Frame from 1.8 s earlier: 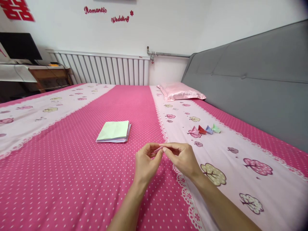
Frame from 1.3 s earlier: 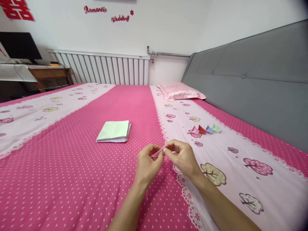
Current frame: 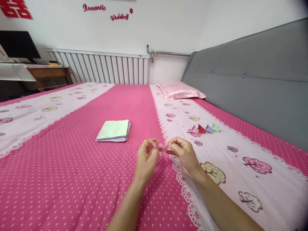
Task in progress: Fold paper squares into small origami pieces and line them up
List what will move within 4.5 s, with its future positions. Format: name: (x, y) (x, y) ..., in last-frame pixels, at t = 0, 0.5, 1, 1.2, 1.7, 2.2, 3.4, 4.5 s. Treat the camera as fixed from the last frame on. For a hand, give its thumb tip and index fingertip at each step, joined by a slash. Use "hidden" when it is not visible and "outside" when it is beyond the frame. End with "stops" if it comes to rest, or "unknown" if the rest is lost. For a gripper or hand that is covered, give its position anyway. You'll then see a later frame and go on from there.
pink origami piece: (163, 149) (162, 147) (163, 147) (164, 148) (158, 145) (156, 146) (157, 152) (156, 153)
left hand: (158, 148)/(156, 147) (159, 149)/(158, 147) (161, 149)/(161, 148) (162, 151)/(161, 149) (158, 148)/(152, 142) (157, 148)/(150, 142) (160, 152)/(157, 149) (158, 152)/(154, 147)
right hand: (169, 144)/(170, 146) (168, 148)/(169, 147) (164, 149)/(168, 148) (163, 150)/(166, 147) (161, 150)/(162, 147) (161, 152)/(159, 148) (161, 153)/(160, 160) (162, 154)/(155, 153)

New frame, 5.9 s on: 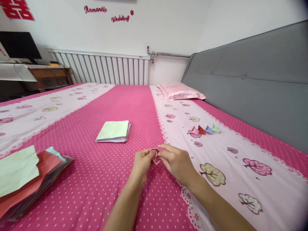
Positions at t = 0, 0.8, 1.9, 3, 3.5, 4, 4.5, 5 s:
pink origami piece: (156, 157) (156, 155) (161, 158) (160, 163) (158, 150) (159, 154) (161, 154) (162, 155)
left hand: (158, 150)/(159, 154) (157, 151)/(158, 152) (166, 158)/(167, 154) (160, 154)/(165, 155) (163, 151)/(160, 144) (163, 154)/(161, 148) (163, 156)/(160, 149) (163, 158)/(163, 152)
right hand: (162, 155)/(157, 156) (161, 155)/(157, 156) (165, 151)/(161, 151) (171, 163)/(167, 165) (162, 156)/(159, 157) (164, 155)/(158, 151) (163, 157)/(161, 155) (164, 157)/(162, 158)

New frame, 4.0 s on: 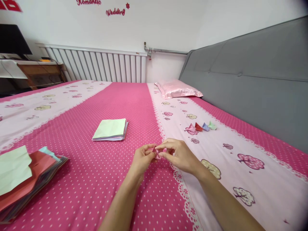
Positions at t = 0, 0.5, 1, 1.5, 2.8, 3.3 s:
pink origami piece: (156, 152) (159, 152) (160, 153) (170, 141) (184, 126) (184, 126)
left hand: (160, 152)/(158, 146) (160, 154)/(157, 147) (160, 156)/(160, 149) (160, 145)/(156, 143) (151, 156)/(149, 151) outside
right hand: (161, 153)/(154, 149) (160, 155)/(158, 152) (161, 155)/(159, 156) (173, 140)/(171, 139) (239, 199)/(237, 184) (255, 227)/(256, 204)

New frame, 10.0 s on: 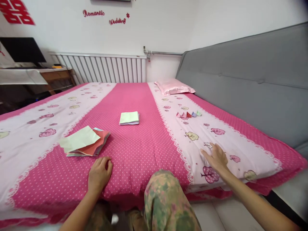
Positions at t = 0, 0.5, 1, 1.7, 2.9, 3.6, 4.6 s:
small stack of paper squares: (129, 119) (129, 119) (130, 122) (139, 132) (140, 131) (140, 132) (124, 121)
pale green paper square: (129, 117) (129, 117) (129, 119) (138, 129) (138, 127) (139, 127) (154, 118)
left hand: (111, 162)/(111, 160) (110, 164)/(111, 161) (109, 165)/(110, 162) (113, 161)/(114, 158) (129, 129)/(132, 132) (132, 131)/(132, 132) (122, 124)/(121, 124)
right hand: (201, 149)/(208, 143) (144, 122)/(144, 123) (138, 122)/(138, 123) (147, 134)/(146, 128) (147, 133)/(146, 131) (148, 131)/(147, 132) (166, 125)/(163, 123)

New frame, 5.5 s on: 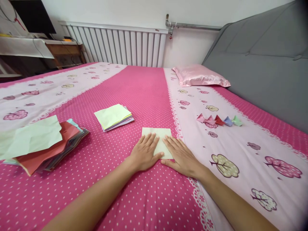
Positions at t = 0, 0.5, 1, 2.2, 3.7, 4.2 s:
pale green paper square: (157, 142) (158, 143) (161, 137) (166, 135) (160, 151) (160, 150)
left hand: (162, 154)/(158, 138) (145, 134)/(141, 129) (153, 145)/(153, 127) (152, 141)/(155, 140) (157, 164)/(152, 141) (138, 129)/(143, 133)
right hand: (164, 162)/(163, 139) (175, 142)/(179, 130) (175, 142)/(177, 127) (179, 148)/(172, 144) (169, 166)/(169, 141) (180, 150)/(169, 146)

